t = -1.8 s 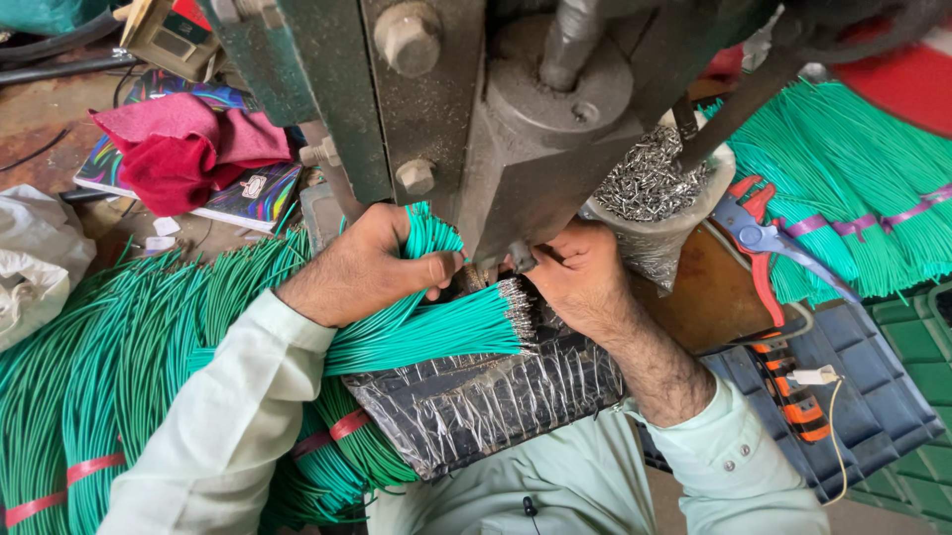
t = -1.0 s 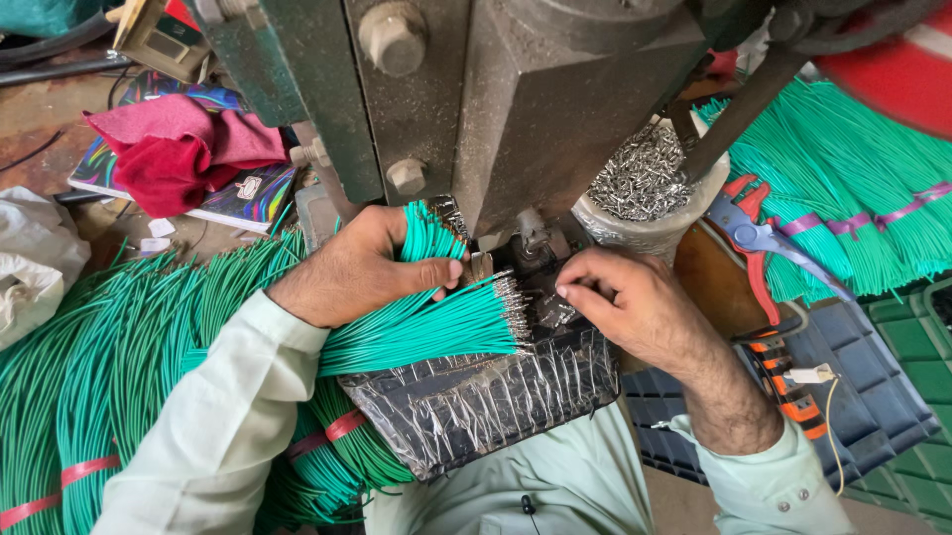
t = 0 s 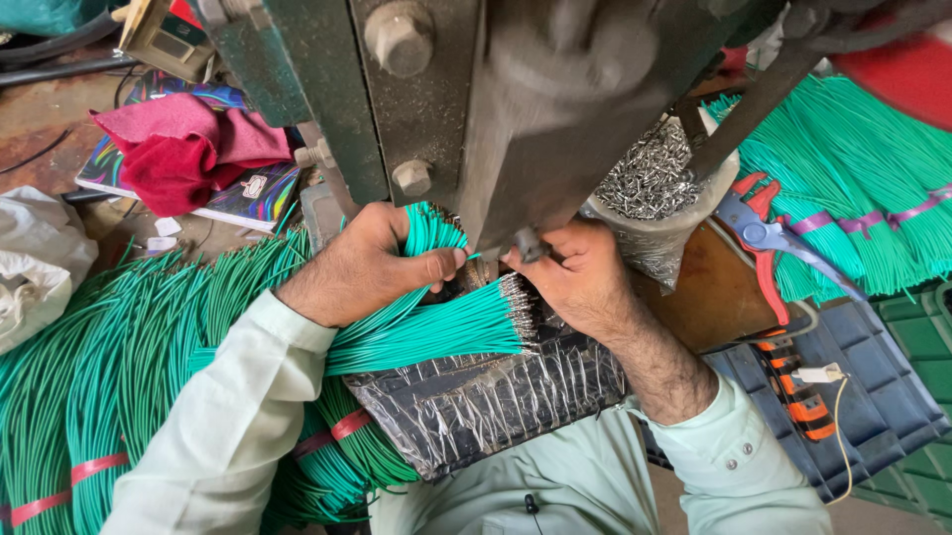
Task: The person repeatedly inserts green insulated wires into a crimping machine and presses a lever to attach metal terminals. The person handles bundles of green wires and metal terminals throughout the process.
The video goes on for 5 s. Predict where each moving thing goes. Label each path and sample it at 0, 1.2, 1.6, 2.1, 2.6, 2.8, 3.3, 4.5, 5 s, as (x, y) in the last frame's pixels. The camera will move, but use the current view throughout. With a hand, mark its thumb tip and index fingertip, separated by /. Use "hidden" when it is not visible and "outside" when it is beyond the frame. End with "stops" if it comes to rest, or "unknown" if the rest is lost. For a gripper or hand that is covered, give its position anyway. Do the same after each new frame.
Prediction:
left hand: (461, 261)/(449, 280) (461, 266)/(453, 277) (465, 272)/(469, 265) (466, 272)/(466, 267) (467, 272)/(460, 276) (465, 274)/(465, 272) (462, 264)/(451, 280) (463, 275)/(459, 279) (463, 260)/(446, 282)
right hand: (511, 256)/(515, 261) (516, 251)/(518, 250) (511, 256)/(522, 259) (514, 254)/(518, 258) (576, 304)/(562, 292) (573, 305)/(578, 301) (512, 252)/(519, 253) (560, 273)/(548, 262) (511, 256)/(517, 257)

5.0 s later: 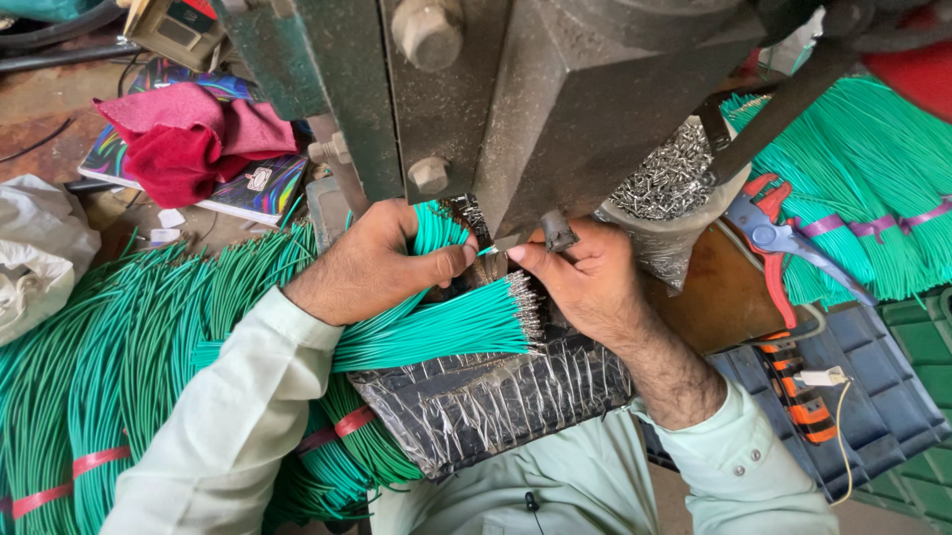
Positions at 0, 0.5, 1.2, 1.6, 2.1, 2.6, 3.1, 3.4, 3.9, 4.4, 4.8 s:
small handful of metal terminals: hidden hidden hidden hidden hidden hidden hidden hidden hidden (652, 194) (634, 219)
left hand: (471, 257)/(454, 279) (470, 257)/(455, 274) (473, 267)/(470, 264) (466, 259)/(463, 269) (470, 258)/(457, 270) (469, 271)/(471, 264) (468, 261)/(453, 277) (470, 259)/(457, 273) (471, 262)/(461, 275) (471, 273)/(471, 274) (464, 287)/(458, 275)
right hand: (519, 254)/(524, 254) (519, 261)/(517, 257) (576, 281)/(564, 270) (528, 252)/(525, 246) (513, 253)/(518, 257) (575, 315)/(569, 303) (523, 253)/(525, 251) (513, 257)/(524, 262) (517, 266)/(514, 258) (647, 201)/(637, 180) (629, 213)/(621, 202)

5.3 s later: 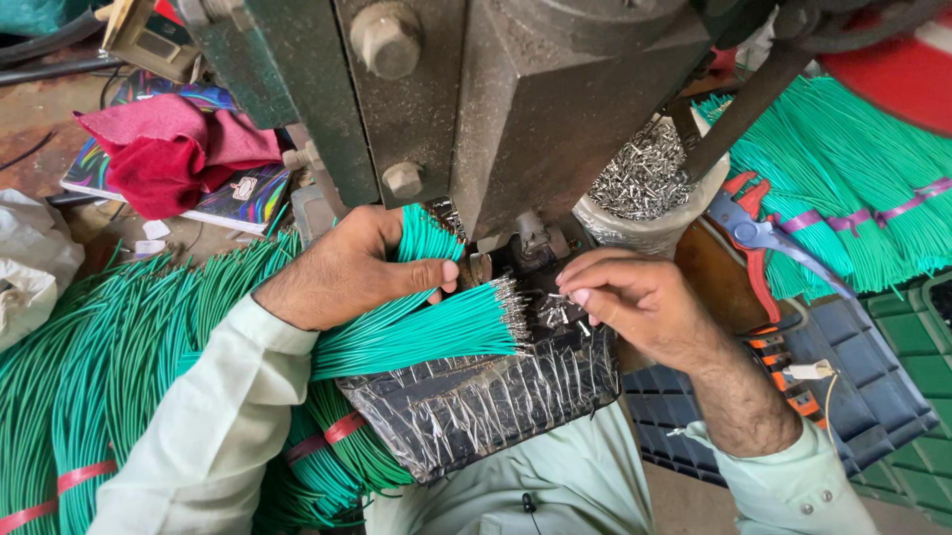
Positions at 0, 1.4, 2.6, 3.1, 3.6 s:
right hand: (581, 296)/(567, 291) (505, 257)/(506, 256) (557, 256)/(552, 247) (504, 255)/(507, 257) (499, 257)/(508, 261)

